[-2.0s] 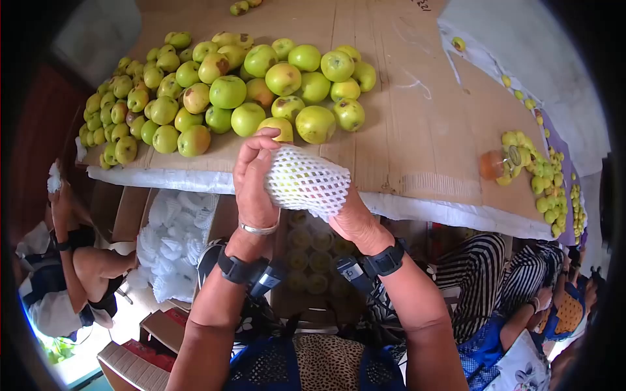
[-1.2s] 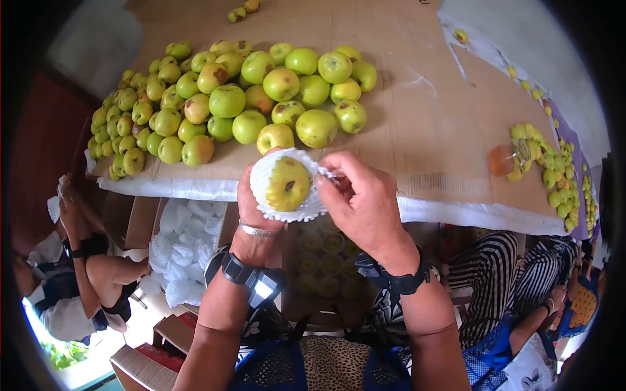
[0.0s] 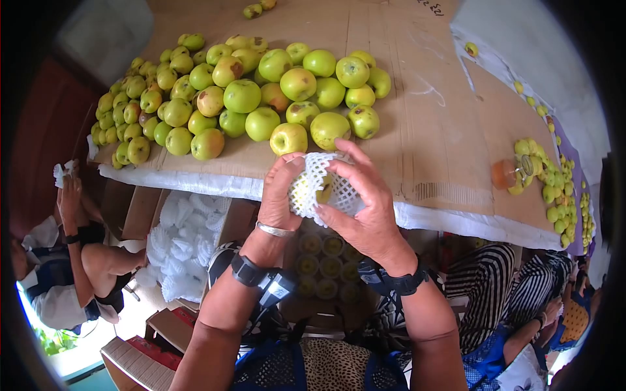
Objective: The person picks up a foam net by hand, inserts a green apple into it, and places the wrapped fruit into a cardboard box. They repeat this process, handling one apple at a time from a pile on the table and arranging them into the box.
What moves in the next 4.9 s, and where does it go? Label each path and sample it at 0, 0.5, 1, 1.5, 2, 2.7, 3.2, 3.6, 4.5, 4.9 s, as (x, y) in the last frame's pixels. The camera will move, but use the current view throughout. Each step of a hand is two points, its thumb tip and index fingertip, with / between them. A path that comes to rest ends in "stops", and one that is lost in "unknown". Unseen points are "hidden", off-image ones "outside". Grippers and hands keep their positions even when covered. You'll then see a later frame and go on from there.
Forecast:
yellow-green apple with dark mark: (313, 188) (322, 193) (317, 200) (292, 170) (294, 172) (283, 173) (293, 185) (293, 183) (313, 189) (304, 194)
white foam net: (323, 186) (319, 188) (318, 200) (289, 182) (285, 178) (283, 176) (292, 186) (293, 185) (310, 190) (307, 196)
left hand: (297, 159)/(304, 156) (303, 173)/(310, 166) (292, 169)/(313, 159) (259, 156)/(284, 145) (258, 158)/(281, 149) (246, 157)/(276, 141) (254, 164)/(295, 145) (258, 165)/(296, 145) (266, 153)/(291, 144) (277, 164)/(309, 158)
right hand: (318, 207)/(329, 164) (314, 204)/(333, 159) (331, 191)/(341, 172) (327, 198)/(323, 181) (308, 206)/(304, 198) (322, 176)/(324, 163) (337, 164)/(327, 164) (332, 166)/(332, 158) (307, 213)/(315, 151) (300, 238)/(325, 141)

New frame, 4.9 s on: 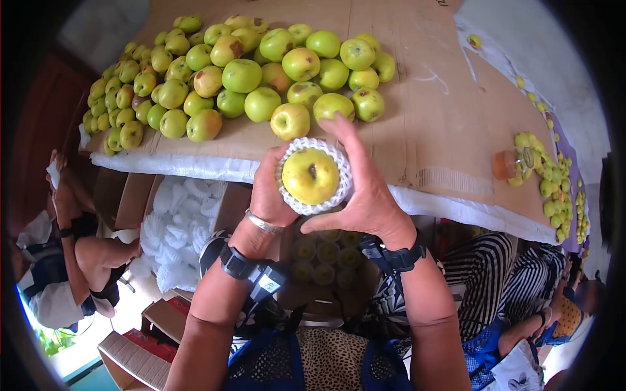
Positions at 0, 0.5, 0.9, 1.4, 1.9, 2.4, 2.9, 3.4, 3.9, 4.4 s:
yellow-green apple with dark mark: (310, 176) (321, 176) (308, 215) (288, 195) (307, 241) (327, 241) (332, 217) (349, 203) (338, 197) hidden
white foam net: (313, 178) (321, 178) (310, 220) (292, 207) (305, 244) (324, 240) (333, 218) (348, 204) (337, 198) hidden
left hand: (280, 144)/(314, 139) (289, 134)/(325, 127) (300, 157)/(332, 154) (249, 156)/(288, 146) (283, 170)/(329, 167) (214, 154)/(245, 143) (217, 165)/(240, 153) (215, 168)/(248, 148) (219, 168)/(247, 148) (223, 169)/(248, 152)
right hand: (305, 222)/(335, 119) (313, 192)/(337, 121) (310, 232)/(327, 140) (346, 198)/(333, 173) (351, 207)/(338, 190) (348, 235)/(340, 229) (341, 215)/(339, 210) (356, 202)/(354, 199) (345, 194)/(343, 191) (329, 202)/(335, 197)

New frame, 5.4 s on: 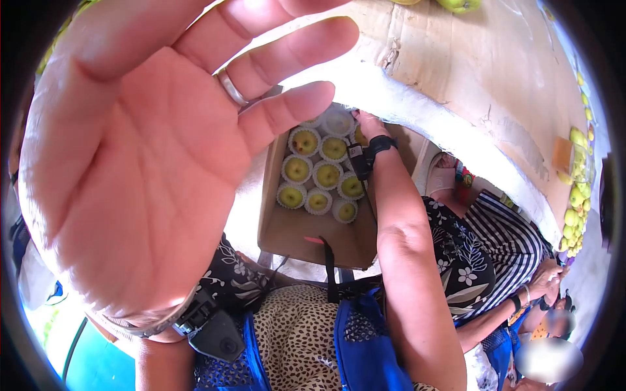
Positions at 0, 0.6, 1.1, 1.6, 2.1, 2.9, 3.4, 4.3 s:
white foam net: hidden hidden hidden hidden hidden (99, 214) (167, 292) (449, 78)
left hand: (116, 62)/outside (80, 63)/outside outside unknown
right hand: (354, 113)/(357, 107) (368, 100)/(368, 103) (298, 167)/(297, 153) (268, 312)/(261, 307) (272, 304)/(267, 297) (279, 276)/(276, 271) (206, 329)/(195, 272) (514, 61)/(470, 8)

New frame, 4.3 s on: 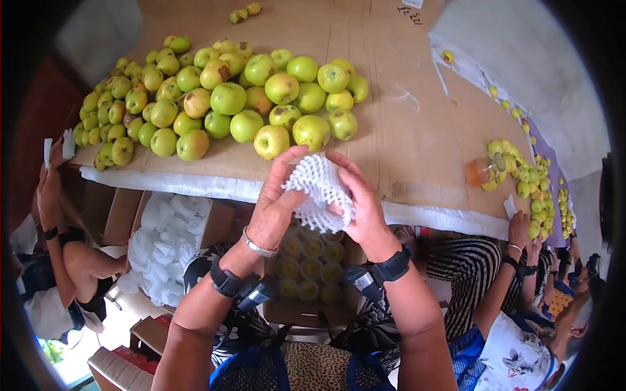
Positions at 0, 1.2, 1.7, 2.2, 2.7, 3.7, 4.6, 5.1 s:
white foam net: (319, 193) (302, 201) (277, 181) (298, 175) (294, 184) (234, 172) (226, 152) (285, 155)
large speckled green apple: (311, 132) (311, 132) (311, 132) (311, 132) (311, 132) (311, 132) (351, 130) (377, 151)
left hand: (305, 196)/(309, 148) (282, 178)/(286, 172) (258, 163)/(260, 140) (271, 186)/(275, 165) (276, 201)/(276, 168) (224, 157)/(227, 143) (229, 170)/(215, 140) (269, 182)/(268, 149)
right hand: (346, 170)/(329, 156) (300, 200)/(309, 178) (307, 193)/(300, 197) (333, 170)/(326, 157) (316, 179)/(309, 159) (315, 154)/(336, 116) (358, 142)/(351, 121) (411, 159)/(368, 136)

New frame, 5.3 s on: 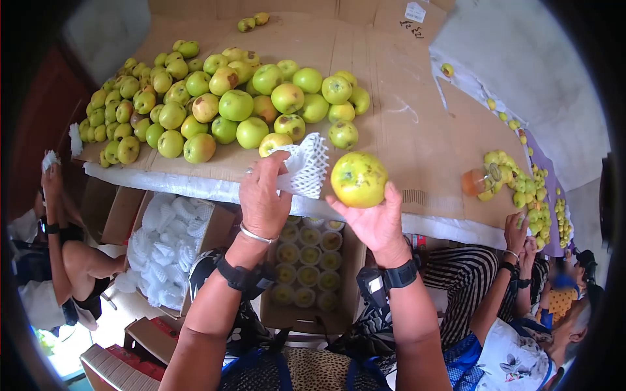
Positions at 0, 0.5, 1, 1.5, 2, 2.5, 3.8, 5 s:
white foam net: (303, 166) (324, 169) (299, 160) (305, 152) (315, 156) (311, 141) (324, 156) (312, 175)
large speckled green apple: (359, 180) (359, 176) (331, 179) (331, 174) (342, 168) (320, 166) (325, 167) (314, 171)
left hand: (280, 184)/(285, 156) (326, 203)/(324, 163) (299, 182)/(295, 171) (302, 183)/(292, 170) (326, 197)/(313, 170) (325, 186)/(290, 140) (316, 185)/(303, 152) (276, 181)/(255, 149)
right hand: (389, 177)/(351, 159) (389, 177)/(353, 160) (325, 197)/(341, 161) (314, 195)/(349, 159) (327, 185)/(362, 141) (342, 176)/(349, 150) (317, 189)/(347, 158) (317, 192)/(324, 162)

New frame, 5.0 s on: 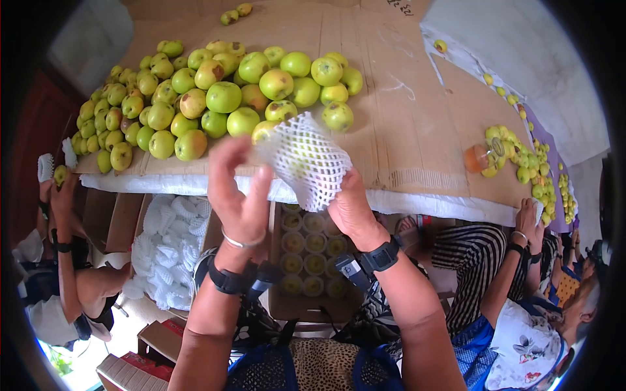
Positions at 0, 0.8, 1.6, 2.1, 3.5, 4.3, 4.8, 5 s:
white foam net: (307, 161) (300, 193) (296, 186) (298, 187) (308, 184) (302, 189) (279, 183) (278, 177)
large speckled green apple: (309, 156) (291, 188) (288, 182) (289, 183) (300, 188) (304, 191) (283, 173) (282, 168)
left hand: (267, 170)/(242, 139) (267, 153)/(291, 148) (258, 157)/(280, 150) (259, 151)/(288, 144) (283, 158)/(293, 157) (274, 164)/(295, 160) (250, 158)/(280, 144) (252, 156)/(272, 149)
right hand: (313, 178)/(318, 147) (302, 201)/(302, 170) (300, 210)/(319, 161) (293, 208)/(316, 163) (307, 201)/(312, 159) (317, 180)/(319, 161) (320, 177)/(316, 154) (307, 196)/(300, 170)

